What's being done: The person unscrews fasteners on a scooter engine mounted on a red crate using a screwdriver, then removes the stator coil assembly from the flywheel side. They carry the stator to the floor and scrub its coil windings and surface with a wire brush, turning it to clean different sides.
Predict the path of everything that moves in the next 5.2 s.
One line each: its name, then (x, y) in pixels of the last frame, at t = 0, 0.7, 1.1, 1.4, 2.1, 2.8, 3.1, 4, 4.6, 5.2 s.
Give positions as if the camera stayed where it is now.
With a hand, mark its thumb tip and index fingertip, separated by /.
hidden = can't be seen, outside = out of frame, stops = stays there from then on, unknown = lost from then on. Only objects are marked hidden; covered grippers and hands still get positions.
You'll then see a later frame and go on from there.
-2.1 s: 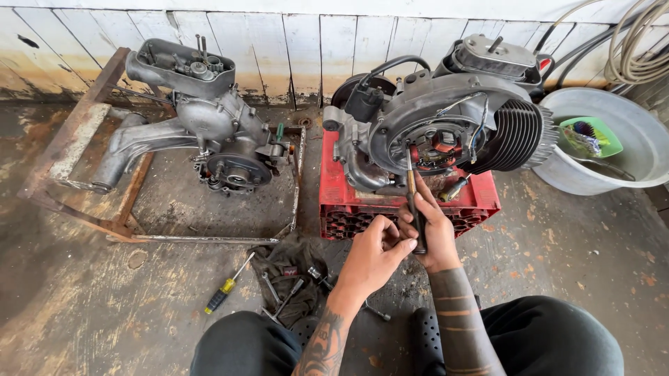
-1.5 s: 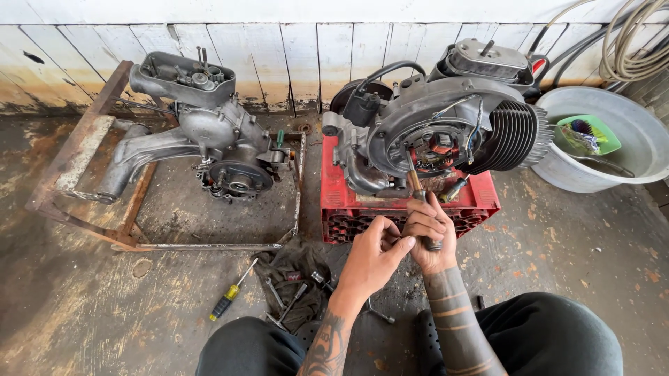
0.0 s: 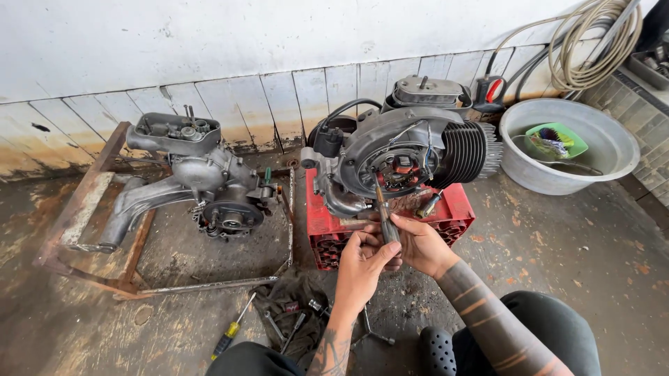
left hand: (393, 246)/(382, 241) (397, 255)/(382, 248) (393, 260)/(378, 255) (391, 258)/(393, 253) (395, 256)/(403, 251) (407, 259)/(404, 252) (397, 255)/(405, 249) (403, 260)/(407, 253) (398, 257)/(406, 247) (406, 259)/(406, 251)
right hand: (394, 216)/(372, 226) (383, 215)/(372, 229) (389, 222)/(388, 223) (388, 217)/(370, 230) (394, 217)/(384, 222) (392, 222)/(393, 213) (401, 214)/(380, 226) (394, 221)/(388, 219) (396, 227)/(384, 216) (392, 230)/(393, 212)

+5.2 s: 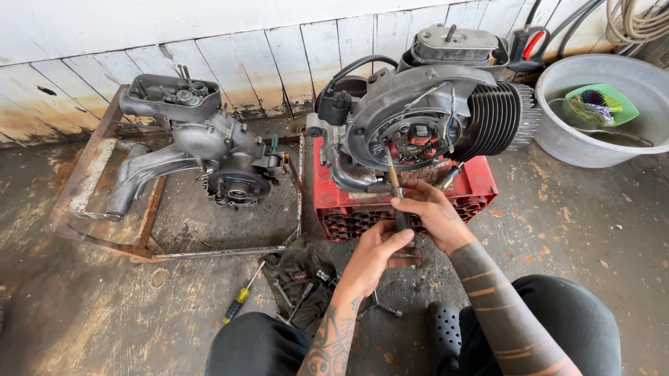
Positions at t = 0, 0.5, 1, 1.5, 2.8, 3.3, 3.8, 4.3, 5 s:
large dark-handled screwdriver: (397, 198) (397, 197) (394, 201) (396, 198) (395, 192) (391, 182) (384, 192) (378, 193) (383, 198)
left hand: (408, 235)/(410, 225) (408, 236)/(411, 225) (400, 230)/(409, 221) (393, 227)/(408, 219) (384, 138)/(385, 146) (371, 136)/(372, 147) (372, 137)/(368, 144) (378, 137)/(372, 146) (373, 141)/(370, 148)
right hand: (394, 203)/(398, 183) (391, 200)/(396, 180) (400, 194)/(393, 190) (395, 192)/(389, 181) (387, 189)/(394, 169) (389, 195)/(393, 170) (392, 185)/(385, 164) (377, 182)/(378, 174) (370, 191)/(377, 183)

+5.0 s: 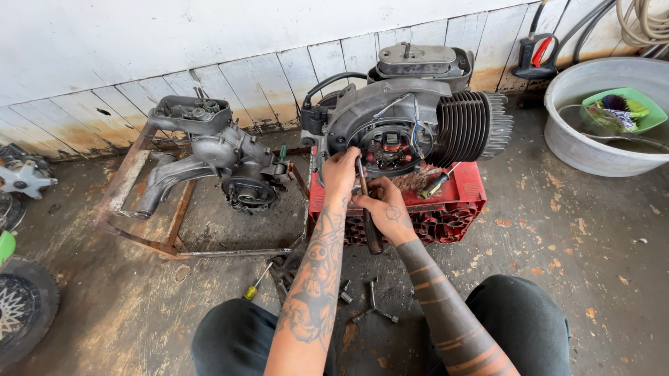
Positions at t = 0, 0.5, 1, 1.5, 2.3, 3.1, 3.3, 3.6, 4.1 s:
large dark-handled screwdriver: (367, 205) (413, 251) (424, 260) (421, 246) (405, 217) (405, 207) (405, 206) (406, 206) (416, 208)
left hand: (359, 152)/(359, 159) (344, 245)/(344, 249) (371, 282)/(368, 283) (362, 263)/(358, 266) (411, 254)/(406, 247) (402, 261)/(388, 236) (403, 261)/(388, 235) (406, 265)/(386, 233) (421, 266)/(410, 235)
right hand: (353, 198)/(363, 191) (393, 259)/(404, 232) (410, 265)/(417, 253) (411, 244)/(413, 238) (401, 209)/(398, 189) (412, 195)/(416, 174) (413, 190)/(415, 172) (415, 192)/(413, 172) (422, 194)/(415, 172)

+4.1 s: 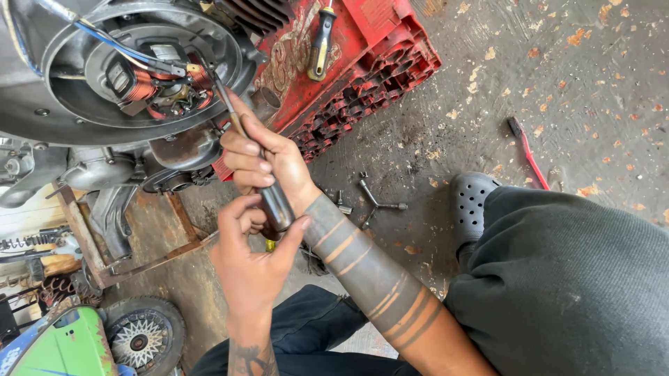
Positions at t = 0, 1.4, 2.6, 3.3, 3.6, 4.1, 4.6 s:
large dark-handled screwdriver: (251, 151) (275, 152) (279, 151) (279, 146) (287, 148) stops
stator coil assembly: (162, 84) (162, 84) (162, 84) (175, 95) (185, 84) (210, 66) (199, 75)
left hand: (303, 224)/(259, 200) (291, 202)/(295, 195) (298, 200)/(311, 184) (140, 129)/(202, 127) (144, 110)/(201, 110) (176, 89)/(221, 93) (157, 99)/(211, 100)
right hand: (251, 119)/(224, 89) (256, 121)/(262, 84) (284, 157)/(292, 143) (268, 143)/(282, 149) (287, 135)/(280, 154) (289, 133)/(283, 152) (279, 132)/(285, 147)

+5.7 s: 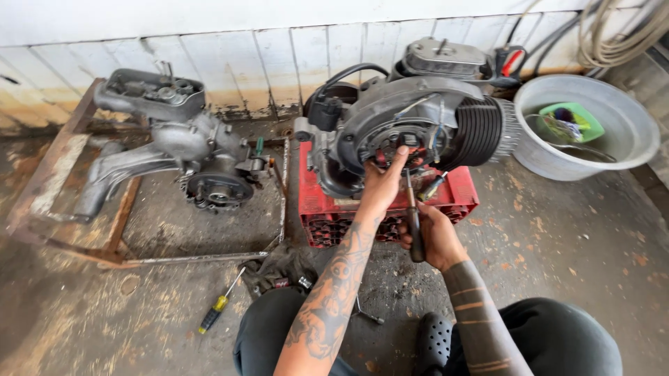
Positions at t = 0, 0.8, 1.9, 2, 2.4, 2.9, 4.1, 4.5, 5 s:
right hand: (421, 201)/(405, 215) (407, 205)/(412, 209) (415, 199)/(406, 197) (414, 200)/(406, 197) (407, 200)/(405, 197) (420, 204)/(413, 192) (420, 200)/(411, 189) (414, 197)/(415, 186) (410, 200)/(418, 185)

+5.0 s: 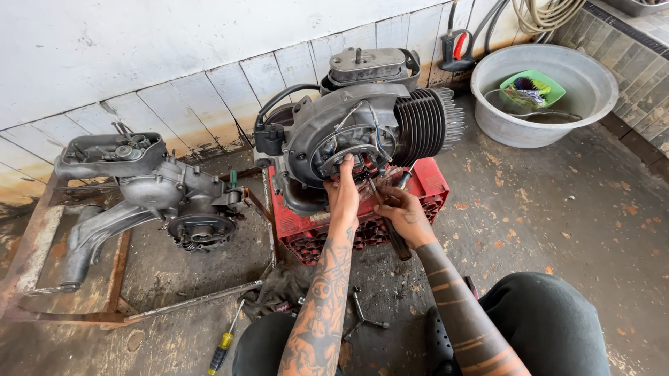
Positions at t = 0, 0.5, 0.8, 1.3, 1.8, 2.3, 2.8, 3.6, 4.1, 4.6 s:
large dark-handled screwdriver: (387, 217) (388, 214) (400, 209) (406, 209) (429, 221) (439, 218) (454, 198) (366, 240) (364, 261) (380, 273)
stator coil assembly: (351, 165) (349, 164) (348, 165) (347, 165) (351, 174) (345, 196) (346, 198) (336, 207) (333, 218) (337, 232)
left hand: (352, 153)/(340, 175) (347, 152)/(334, 176) (349, 156)/(330, 179) (343, 157)/(332, 176) (345, 163)/(341, 177) (326, 194)/(341, 186) (324, 195)/(343, 183) (315, 207)/(327, 211) (321, 231)/(328, 202) (323, 245)/(333, 214)
right hand: (375, 206)/(381, 190) (374, 210)/(379, 192) (363, 213)/(373, 186) (372, 198)/(371, 194) (372, 209)/(376, 203) (367, 224)/(364, 223) (378, 229)/(372, 227) (371, 268)/(378, 287) (359, 287)/(379, 294) (385, 301)/(400, 294)

